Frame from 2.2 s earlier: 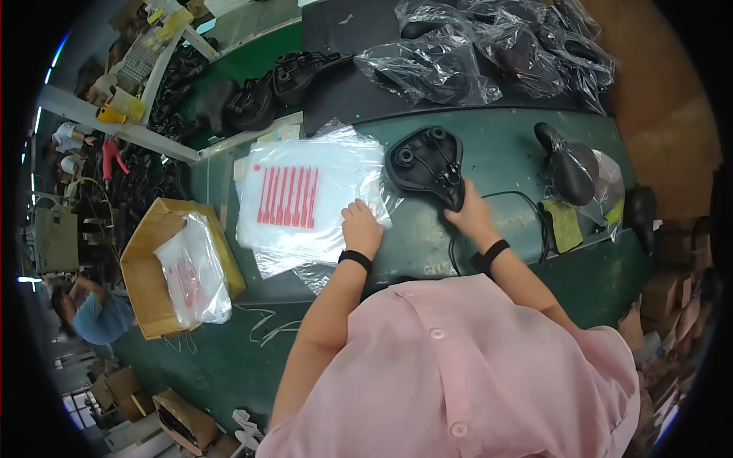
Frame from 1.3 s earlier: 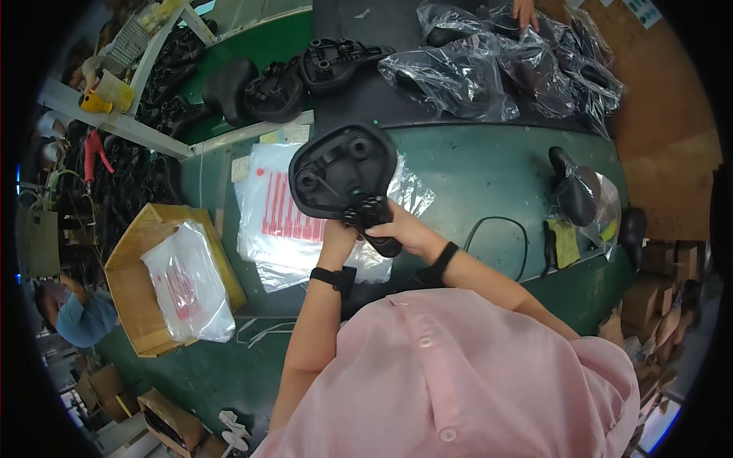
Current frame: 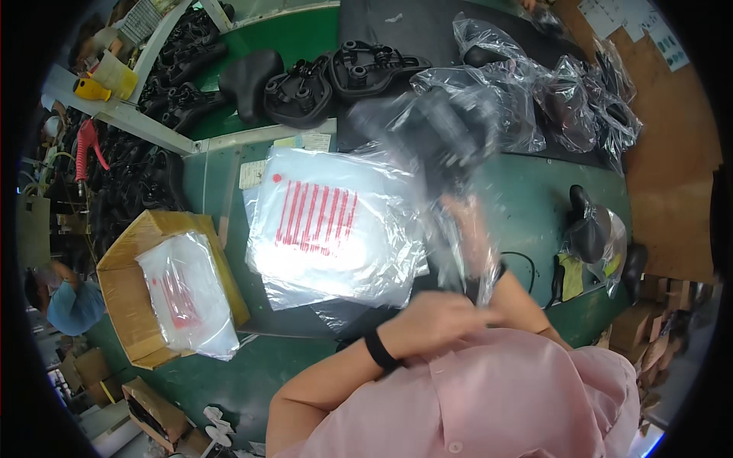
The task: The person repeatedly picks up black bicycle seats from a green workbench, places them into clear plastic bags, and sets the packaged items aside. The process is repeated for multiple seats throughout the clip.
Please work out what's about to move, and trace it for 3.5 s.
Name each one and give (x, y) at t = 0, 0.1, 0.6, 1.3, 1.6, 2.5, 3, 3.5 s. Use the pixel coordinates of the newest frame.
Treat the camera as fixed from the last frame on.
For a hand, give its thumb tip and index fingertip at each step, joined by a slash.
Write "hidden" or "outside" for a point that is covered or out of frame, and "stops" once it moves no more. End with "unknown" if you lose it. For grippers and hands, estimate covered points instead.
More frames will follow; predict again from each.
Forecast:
black bicycle seat: (435, 135) (509, 93) hidden hidden hidden hidden hidden hidden
black bicycle seat: (371, 69) (371, 69) (367, 86) (410, 190) (378, 249) hidden hidden hidden
black bicycle seat: (299, 93) (299, 93) (299, 93) (299, 93) (299, 93) (299, 93) (269, 142) (276, 231)
clear plastic bag with red print: (441, 172) (506, 122) hidden hidden hidden hidden hidden hidden
clear plastic bag with red print: hidden hidden hidden hidden hidden (327, 228) (325, 239) (334, 264)
left hand: (470, 323)/(493, 309) (430, 279)/(431, 248) (391, 273)/(388, 267) (378, 251)/(375, 251) (325, 233)/(332, 232) (399, 284)/(397, 262) (366, 286)/(363, 287) (355, 281)/(358, 283)
right hand: (445, 200)/(448, 189) (510, 132)/(487, 126) (409, 86)/(411, 57) (433, 256)/(437, 196) (428, 263)/(417, 230) (454, 64)/(449, 54) (331, 105)/(316, 99) (344, 244)/(321, 205)

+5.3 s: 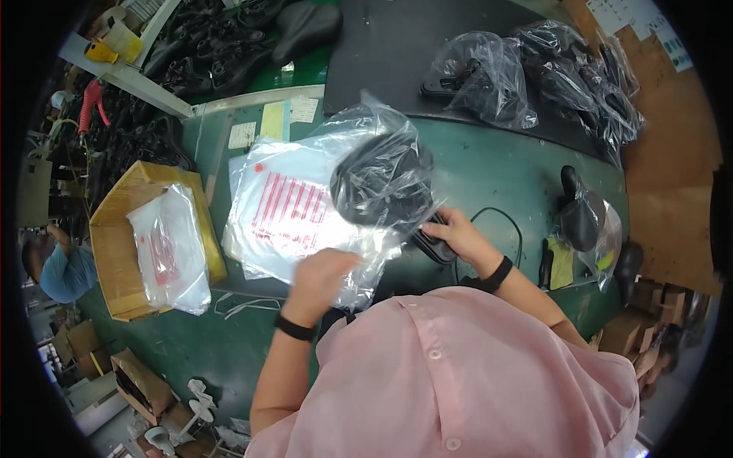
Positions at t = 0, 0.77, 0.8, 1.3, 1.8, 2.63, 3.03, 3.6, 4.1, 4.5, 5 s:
black bicycle seat: (305, 29) (305, 29) (305, 29) (352, 55) (398, 181) (422, 132) (332, 170) (338, 162) (299, 216) (328, 159) hidden
clear plastic bag with red print: hidden (297, 211) (297, 211) (285, 185) (293, 190) (293, 192) (283, 193) (285, 200) (278, 193) (348, 178) hidden
left hand: (368, 277)/(375, 265) (346, 236)/(337, 203) (344, 233)/(336, 201) (341, 201)/(326, 172) (346, 221)/(343, 222) (342, 228)/(337, 232) (311, 215)/(316, 216) (236, 227)/(242, 225) (257, 230)/(260, 218) (448, 291)/(461, 262) (348, 244)/(348, 216)
right hand: (419, 226)/(417, 217) (346, 47)/(346, 59) (334, 45)/(333, 57) (381, 98)/(387, 76) (443, 210)/(452, 176) (433, 204)/(425, 179) (375, 229)/(379, 185) (364, 211)/(368, 181) (356, 244)/(341, 213) (355, 215)/(359, 191) (379, 36)/(383, 20)

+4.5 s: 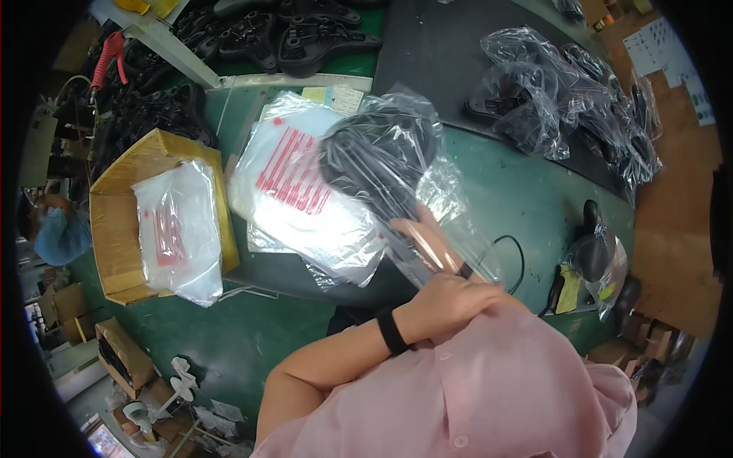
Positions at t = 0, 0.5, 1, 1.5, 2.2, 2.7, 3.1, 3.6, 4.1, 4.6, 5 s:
black bicycle seat: (317, 45) (317, 45) (313, 55) (420, 141) (385, 202) (467, 130) hidden hidden hidden hidden hidden
black bicycle seat: hidden hidden hidden hidden (288, 4) (288, 4) (288, 4) (289, 14) (455, 113) (371, 242) (382, 224)
clear plastic bag with red print: (300, 183) (300, 183) (312, 175) (311, 181) (377, 188) (464, 136) hidden hidden hidden hidden hidden
left hand: (485, 312)/(502, 286) (376, 247)/(381, 219) (355, 232)/(349, 229) (373, 210)/(377, 211) (385, 288)/(394, 273) (476, 264)/(488, 254) (390, 260)/(396, 220) (371, 261)/(366, 261) (372, 235)/(373, 240) (306, 198)/(309, 201) (353, 248)/(356, 240)
right hand: (395, 221)/(398, 196) (444, 41)/(448, 25) (357, 67)/(364, 47) (448, 228)/(442, 186) (410, 248)/(408, 227) (487, 168)/(495, 155) (527, 30)/(522, 23) (319, 32)/(319, 34) (479, 199)/(455, 168) (424, 266)/(409, 227) (416, 261)/(414, 232)

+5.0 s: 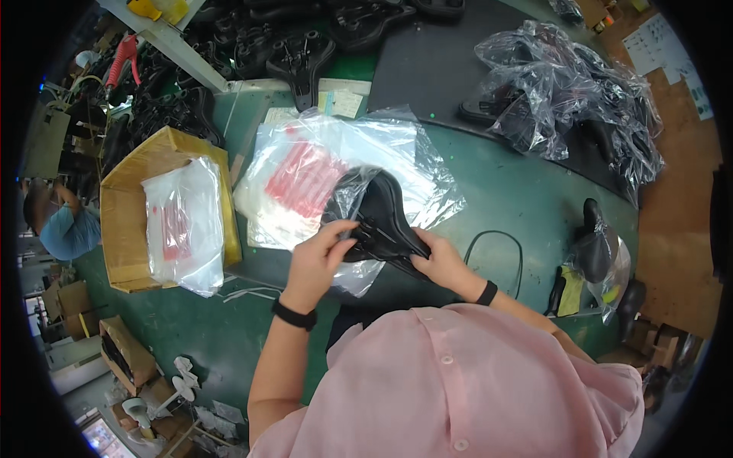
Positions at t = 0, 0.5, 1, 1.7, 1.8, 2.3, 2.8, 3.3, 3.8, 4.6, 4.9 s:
black bicycle seat: (374, 218) (382, 172) (562, 66) hidden hidden hidden hidden hidden hidden hidden hidden
black bicycle seat: (300, 63) (300, 63) (300, 63) (301, 67) (295, 73) (385, 111) (447, 186) (357, 243) (407, 141) hidden hidden
black bicycle seat: hidden hidden hidden hidden hidden hidden hidden hidden hidden outside (386, 1)
clear plastic bag with red print: (326, 189) (379, 180) (563, 83) hidden hidden hidden hidden hidden hidden hidden hidden
clear plastic bag with red print: hidden (298, 163) (298, 163) (295, 163) (293, 168) (304, 180) (334, 205) (329, 193) (415, 138) hidden hidden
left hand: (346, 241)/(349, 233) (346, 249)/(351, 236) (383, 266)/(378, 229) (365, 255)/(362, 248) (361, 254)/(359, 246) (376, 230)/(377, 232) (302, 224)/(311, 222) (299, 220)/(305, 207) (465, 313)/(491, 285) (382, 276)/(380, 251) (377, 261)/(373, 260)
right hand: (412, 257)/(409, 230) (423, 225)/(416, 208) (561, 89)/(567, 76) (303, 85)/(312, 89) (300, 90)/(306, 94) (451, 194)/(430, 142) (449, 238)/(448, 200) (405, 257)/(386, 227) (426, 213)/(425, 188) (370, 3)/outside (418, 27)/(395, 41)

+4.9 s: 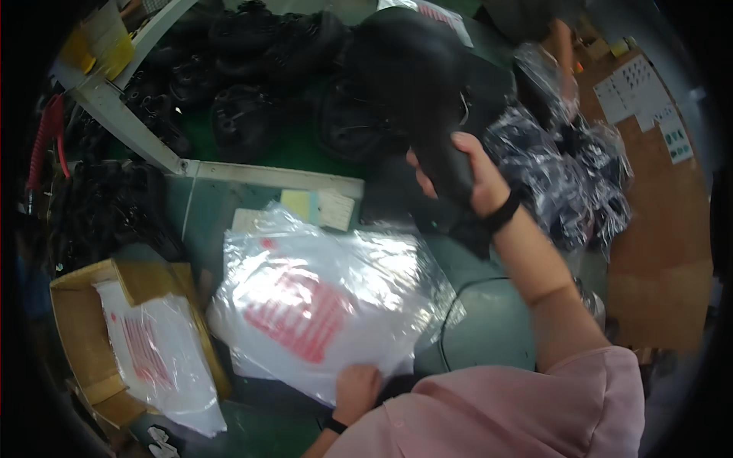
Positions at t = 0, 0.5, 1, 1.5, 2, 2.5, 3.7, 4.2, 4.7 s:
black bicycle seat: (415, 86) (505, 286) (460, 313) (360, 322) (343, 371) (414, 282) hidden hidden hidden
black bicycle seat: (353, 119) (353, 119) (353, 119) (353, 119) (353, 119) (353, 119) (406, 234) (365, 382) (401, 328)
clear plastic bag with red print: (307, 315) (314, 308) (315, 311) (296, 303) (314, 310) (438, 318) hidden hidden hidden
clear plastic bag with red print: hidden hidden hidden hidden hidden (320, 336) (325, 332) (326, 323) (426, 366)
left hand: (379, 374)/(373, 373) (385, 363)/(380, 341) (365, 349)/(365, 354) (333, 350)/(332, 339) (287, 359)/(293, 354) (503, 423)/(511, 411) (371, 367)/(359, 372) (309, 357)/(311, 358) (443, 438)/(449, 432)
right hand: (456, 136)/(415, 142) (533, 330)/(484, 337) (466, 352)/(461, 332) (384, 369)/(384, 329) (398, 373)/(390, 353) (429, 336)/(432, 298) (430, 271)/(420, 233) (416, 379)/(406, 360) (425, 366)/(411, 346)

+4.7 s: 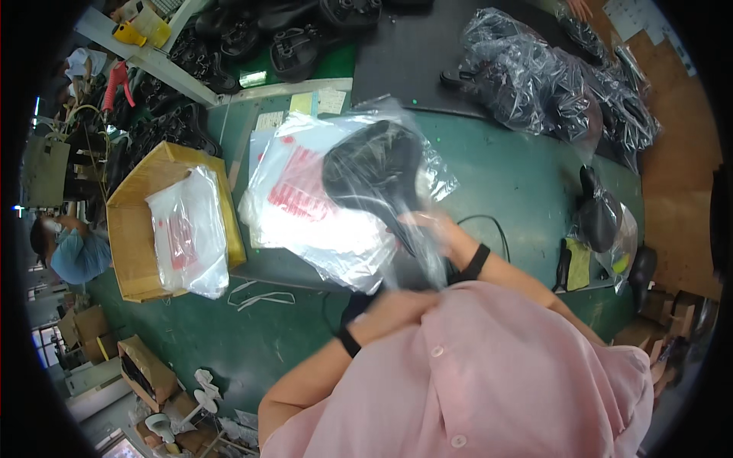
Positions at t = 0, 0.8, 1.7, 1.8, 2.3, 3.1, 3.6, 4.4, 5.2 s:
black bicycle seat: (349, 11) (345, 1) (460, 141) (446, 144) (453, 137) (448, 140) (363, 206) hidden hidden
black bicycle seat: (300, 52) (300, 52) (300, 52) (300, 52) (300, 52) (300, 52) (300, 52) (300, 52) (339, 81)
clear plastic bag with red print: (307, 197) (307, 197) (326, 190) (327, 194) (331, 190) (327, 193) (330, 189) hidden hidden
left hand: (421, 305)/(428, 298) (384, 270)/(385, 234) (367, 248)/(365, 245) (375, 243)/(369, 232) (380, 240)/(378, 238) (357, 209)/(358, 217) (340, 215)/(346, 202) (378, 263)/(378, 229) (373, 237)/(365, 232)
right hand: (405, 219)/(398, 208) outside (489, 121)/(469, 112) (474, 141)/(456, 103) (449, 193)/(450, 195) (449, 208)/(454, 172) (416, 247)/(404, 217) (415, 23)/(415, 10) (405, 115)/(369, 143)

